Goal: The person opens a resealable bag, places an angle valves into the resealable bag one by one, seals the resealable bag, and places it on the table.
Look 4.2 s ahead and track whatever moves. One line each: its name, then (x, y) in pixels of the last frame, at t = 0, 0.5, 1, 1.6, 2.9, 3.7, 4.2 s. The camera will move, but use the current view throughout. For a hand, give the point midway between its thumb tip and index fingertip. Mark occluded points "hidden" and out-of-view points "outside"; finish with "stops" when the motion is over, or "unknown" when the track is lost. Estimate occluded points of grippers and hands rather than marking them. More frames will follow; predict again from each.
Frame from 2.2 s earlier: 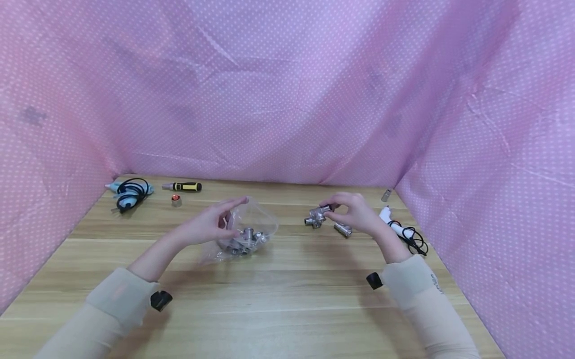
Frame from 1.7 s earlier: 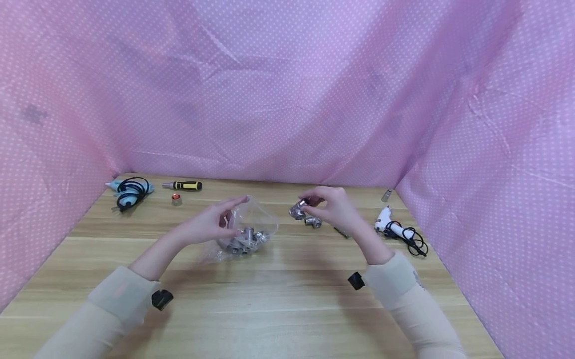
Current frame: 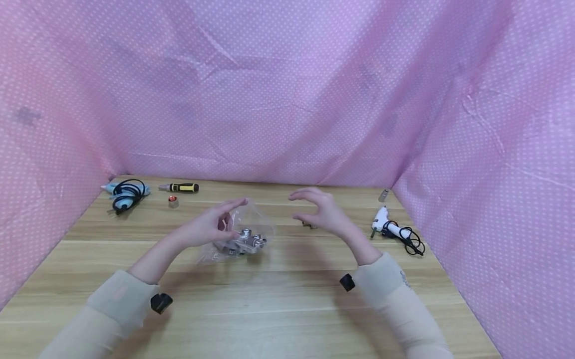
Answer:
chrome angle valve: (307, 223) (307, 223) (307, 223) (311, 221) (309, 206) (279, 205) (251, 226)
right hand: (289, 209) (311, 209) (315, 213) (312, 222) (311, 206) (280, 207) (251, 226)

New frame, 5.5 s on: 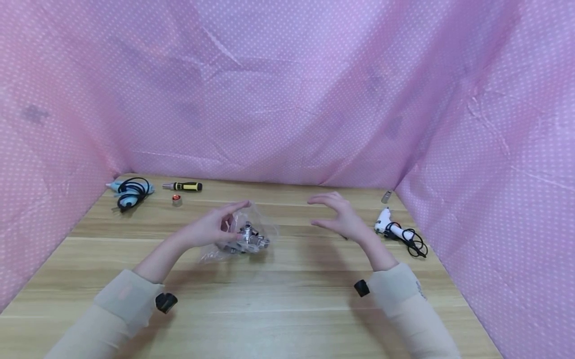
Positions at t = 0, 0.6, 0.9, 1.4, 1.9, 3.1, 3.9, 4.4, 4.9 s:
chrome angle valve: (343, 231) (343, 231) (343, 231) (343, 230) (341, 226) (305, 210) (256, 232) hidden hidden
right hand: (309, 213) (342, 224) (344, 231) (342, 233) (340, 230) (304, 215) (254, 236) (260, 236) (258, 253)

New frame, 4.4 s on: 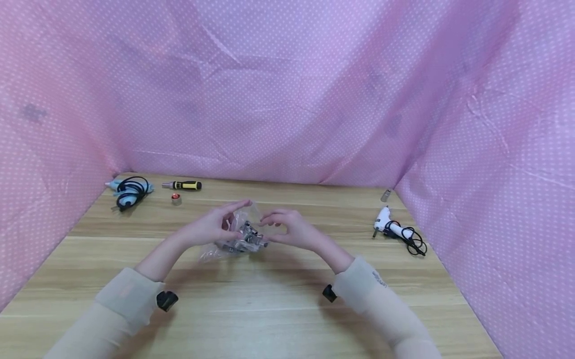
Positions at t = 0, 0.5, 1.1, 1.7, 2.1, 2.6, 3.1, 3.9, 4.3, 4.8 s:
clear resealable plastic bag: (239, 233) (239, 234) (242, 235) (260, 227) (272, 217) (277, 219) (288, 222) stops
left hand: (243, 220) (244, 218) (238, 206) (229, 187) (238, 189) (244, 194) (254, 196) (256, 193) stops
right hand: (260, 234) (257, 252) (272, 241) (297, 202) (310, 189) (314, 195) (326, 192) (325, 192) unknown

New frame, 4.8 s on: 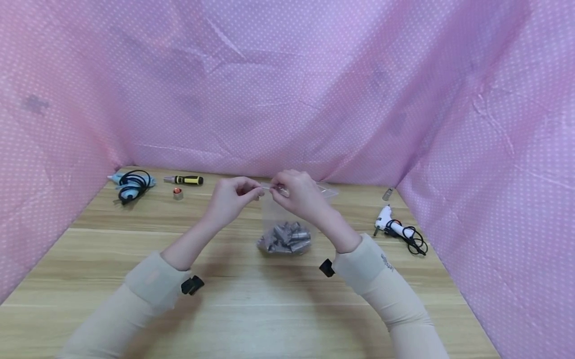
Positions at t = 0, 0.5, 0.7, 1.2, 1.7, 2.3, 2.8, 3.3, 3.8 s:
left hand: (260, 190) (261, 192) (260, 194) (264, 194) (268, 199) (267, 203) (266, 202) (261, 197) (253, 193)
right hand: (269, 189) (265, 190) (265, 192) (274, 194) (276, 197) (280, 200) (293, 198) (307, 195) (318, 194)

